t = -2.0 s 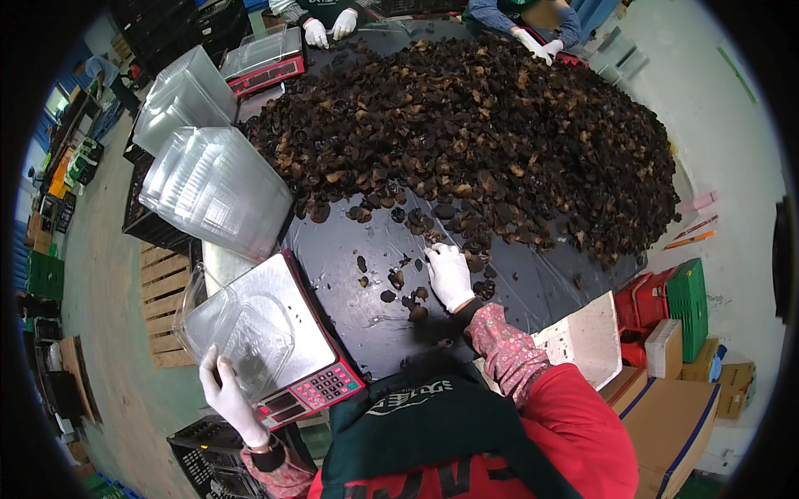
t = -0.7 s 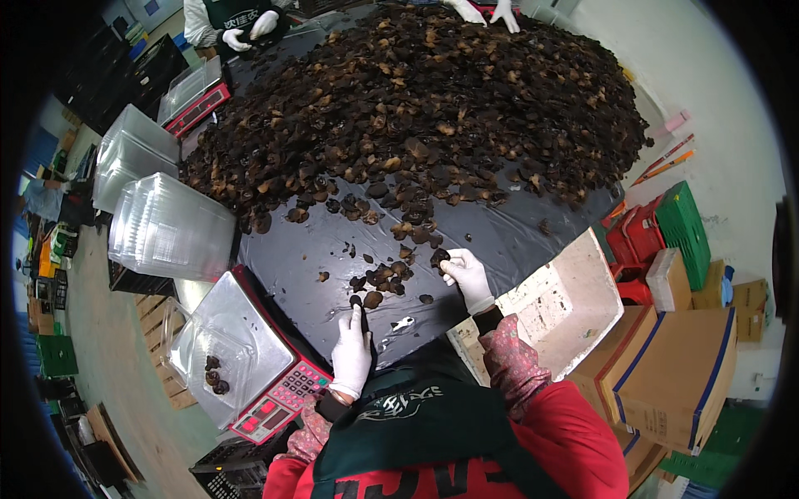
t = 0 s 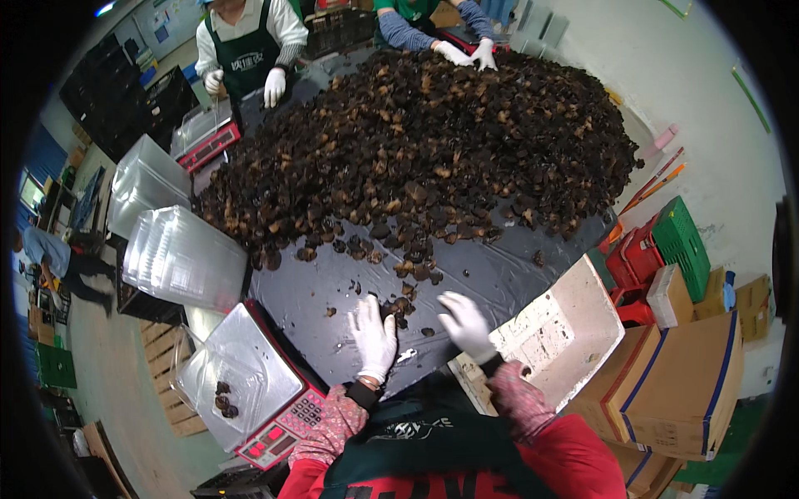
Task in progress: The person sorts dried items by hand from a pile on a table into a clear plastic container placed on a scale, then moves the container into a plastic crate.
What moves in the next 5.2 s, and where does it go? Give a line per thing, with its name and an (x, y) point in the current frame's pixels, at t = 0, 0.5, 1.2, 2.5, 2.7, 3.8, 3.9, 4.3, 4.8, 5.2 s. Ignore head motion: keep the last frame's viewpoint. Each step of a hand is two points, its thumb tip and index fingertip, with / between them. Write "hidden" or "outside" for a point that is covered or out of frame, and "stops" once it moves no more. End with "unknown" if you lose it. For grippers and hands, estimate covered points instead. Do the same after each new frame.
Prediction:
small bunch of dried black mushrooms: hidden hidden hidden hidden hidden hidden hidden hidden (451, 257) (396, 250)
dried mushroom scraps: (399, 306) (358, 348) hidden hidden hidden hidden hidden hidden hidden hidden
left hand: (391, 319)/(368, 296) (348, 353)/(339, 335) (379, 348)/(377, 332) (366, 292)/(360, 285) (361, 294)/(362, 291) (360, 319)/(380, 311) (362, 320)/(378, 311) (368, 331)/(366, 314) (356, 334)/(354, 320) (336, 325)/(346, 320)
right hand: (442, 319)/(444, 300) (352, 335)/(357, 303) (505, 335)/(507, 331) (373, 272)/(376, 269) (419, 285)/(422, 284) (393, 293)/(393, 286) (377, 336)/(376, 327) (409, 268)/(413, 242) (453, 251)/(449, 247) (387, 259)/(398, 246)

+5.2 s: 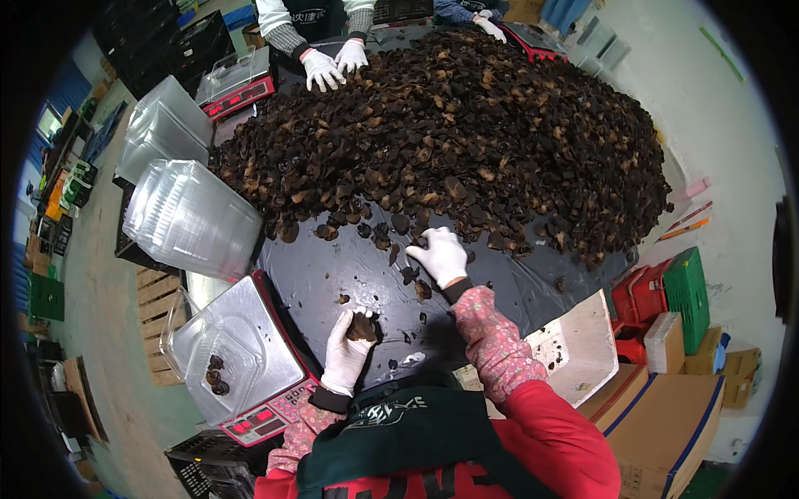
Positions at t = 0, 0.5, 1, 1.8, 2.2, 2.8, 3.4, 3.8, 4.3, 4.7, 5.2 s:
handful of dried black mushrooms: (363, 328) (402, 283) (381, 303) (413, 298) (383, 300) (384, 307) (283, 368) (210, 365) (233, 360) (231, 373) (231, 373)
small bunch of dried black mushrooms: (423, 243) (496, 281) (446, 271) (456, 270) (443, 284) (491, 294) (376, 325) (213, 356) hidden hidden hidden
left hand: (349, 315)/(361, 311) (408, 281)/(402, 264) (384, 295)/(382, 273) (420, 297)/(416, 287) (381, 304)/(385, 285) (386, 302)/(389, 299) (279, 366)/(277, 350) (205, 367)/(200, 357) (235, 375)/(208, 351) (288, 351)/(284, 335) (352, 334)/(359, 326)
right hand: (412, 251)/(426, 240) (496, 262)/(490, 250) (444, 269)/(445, 262) (452, 271)/(456, 266) (450, 286)/(442, 277) (483, 286)/(486, 281) (364, 319)/(363, 312) (214, 360)/(210, 352) (275, 339)/(265, 329) (383, 247)/(403, 238) (396, 280)/(393, 271)

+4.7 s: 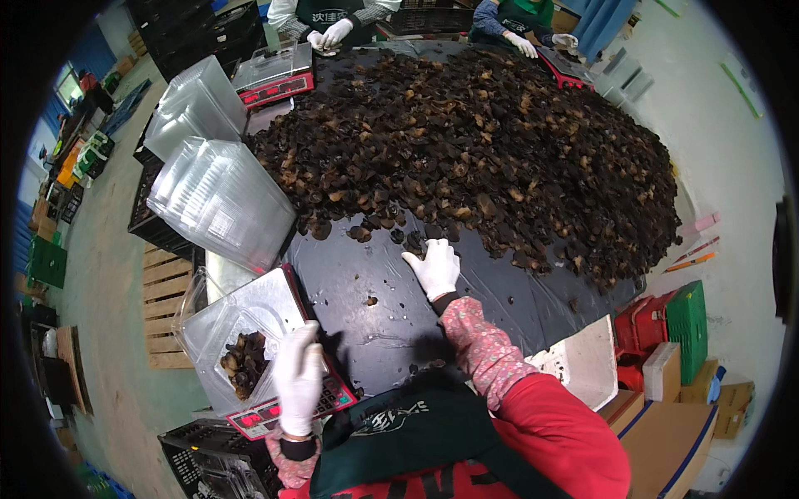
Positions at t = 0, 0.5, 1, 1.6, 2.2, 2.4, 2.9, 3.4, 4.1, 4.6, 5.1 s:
dried black mushroom piece: hidden hidden hidden hidden (452, 243) (422, 229) (393, 272) (229, 362) hidden hidden hidden
few dried black mushroom pieces: hidden hidden hidden hidden hidden (358, 340) (354, 336) (372, 345) (392, 354) (434, 349) (427, 356)
left hand: (315, 348)/(313, 331) (376, 336)/(383, 329) (408, 324)/(402, 309) (377, 309)/(385, 306) (366, 330)/(374, 322) (339, 326)/(375, 322) (352, 340)/(364, 317) (364, 377)/(371, 367) (392, 355)/(399, 352) (428, 340)/(438, 340) (422, 339)/(433, 324)
right hand: (409, 255)/(429, 248) (420, 287)/(417, 278) (407, 250)/(414, 233) (401, 258)/(401, 257) (452, 232)/(446, 225) (417, 232)/(424, 224) (396, 254)/(389, 256) (236, 367)/(227, 349) (393, 346)/(388, 328) (513, 353)/(516, 347) (415, 360)/(416, 344)

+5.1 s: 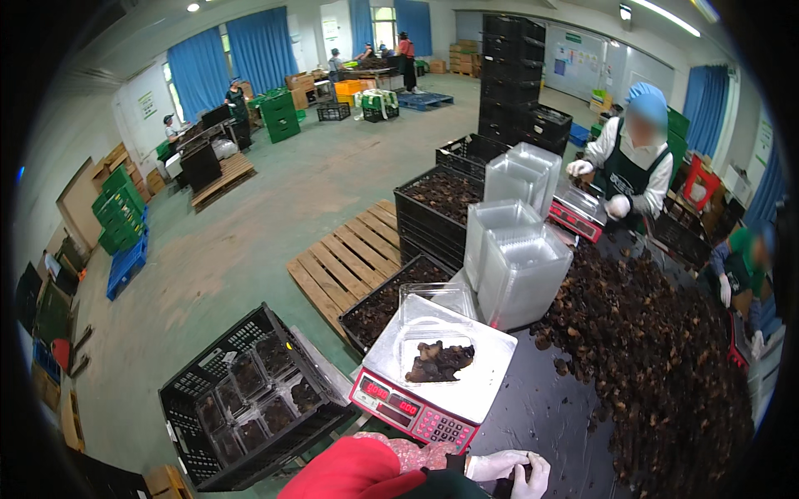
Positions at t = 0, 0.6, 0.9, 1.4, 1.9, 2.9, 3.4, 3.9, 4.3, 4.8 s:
few dried black mushroom pieces: (521, 473) (521, 451) (530, 457) hidden hidden hidden hidden hidden hidden hidden
small clump of dried black mushrooms: hidden hidden hidden hidden hidden hidden (595, 425) (543, 429) (512, 445) (517, 449)
left hand: (525, 462)/(539, 459) (510, 455)/(516, 460) (520, 459)/(516, 467) (517, 464)/(523, 470) (521, 433)/(533, 430) (656, 477)/outside (502, 452)/(511, 433) (531, 422)/(539, 437) (523, 435)/(528, 444) (530, 438)/(528, 447)
right hand: (520, 466)/(531, 458) (523, 449)/(529, 436) (536, 457)/(537, 447) outside (527, 479)/(529, 474) (542, 457)/(541, 456) (592, 428)/(600, 421) (548, 432)/(558, 422) (590, 412)/(595, 410) (585, 427)/(594, 424)

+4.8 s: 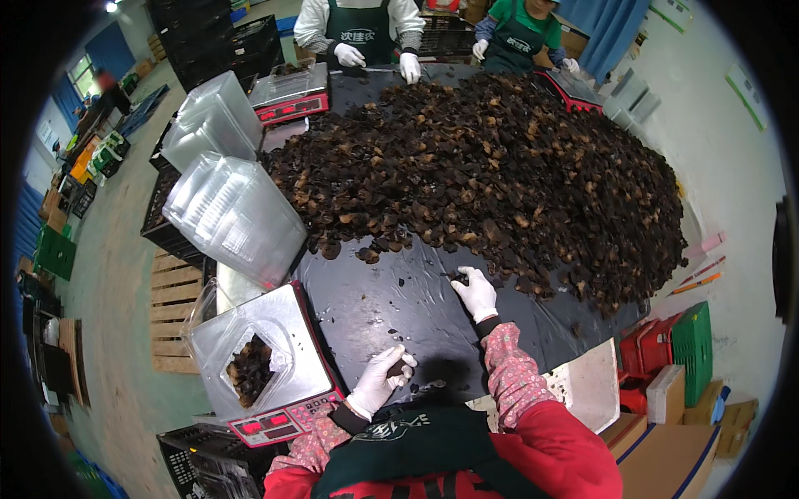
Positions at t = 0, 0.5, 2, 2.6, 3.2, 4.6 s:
small clump of dried black mushrooms: (397, 368) (372, 367) (241, 356) hidden hidden hidden
left hand: (398, 348)/(406, 357) (351, 344)/(377, 351) (250, 353)/(226, 341) (411, 366)/(412, 358) (364, 325)/(357, 312) (355, 310)/(352, 308)
right hand: (456, 279)/(463, 268) (366, 363)/(366, 353) (425, 317)/(425, 312) (405, 284)/(408, 263) (434, 301)/(431, 292) (408, 307)/(413, 301)

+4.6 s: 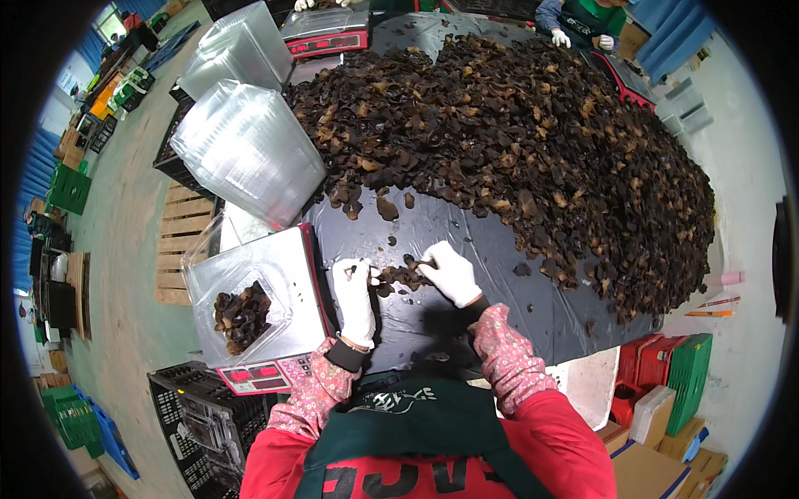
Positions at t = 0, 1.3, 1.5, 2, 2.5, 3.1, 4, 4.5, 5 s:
small cluster of dried brown mushrooms: (417, 271) (482, 302) (463, 306) (428, 282) (421, 282) (401, 258) (288, 274) (251, 300) (244, 339)
few dried dark mushroom caps: (371, 276) (366, 305) (386, 294) (386, 302) (392, 299) (409, 329) (294, 386) (271, 380) (247, 349)
left hand: (364, 263)/(362, 261) (361, 296)/(366, 287) (390, 301)/(378, 280) (392, 301)/(381, 296) (395, 297)/(395, 294) (411, 332)/(417, 325) (293, 382)/(298, 371) (269, 376)/(267, 364) (246, 353)/(241, 336)
right hand: (422, 267)/(428, 261) (487, 279)/(480, 285) (456, 294)/(451, 281) (429, 289)/(434, 278) (417, 285)/(423, 278) (399, 261)/(404, 254) (292, 285)/(287, 271) (251, 312)/(244, 295) (259, 353)/(236, 334)

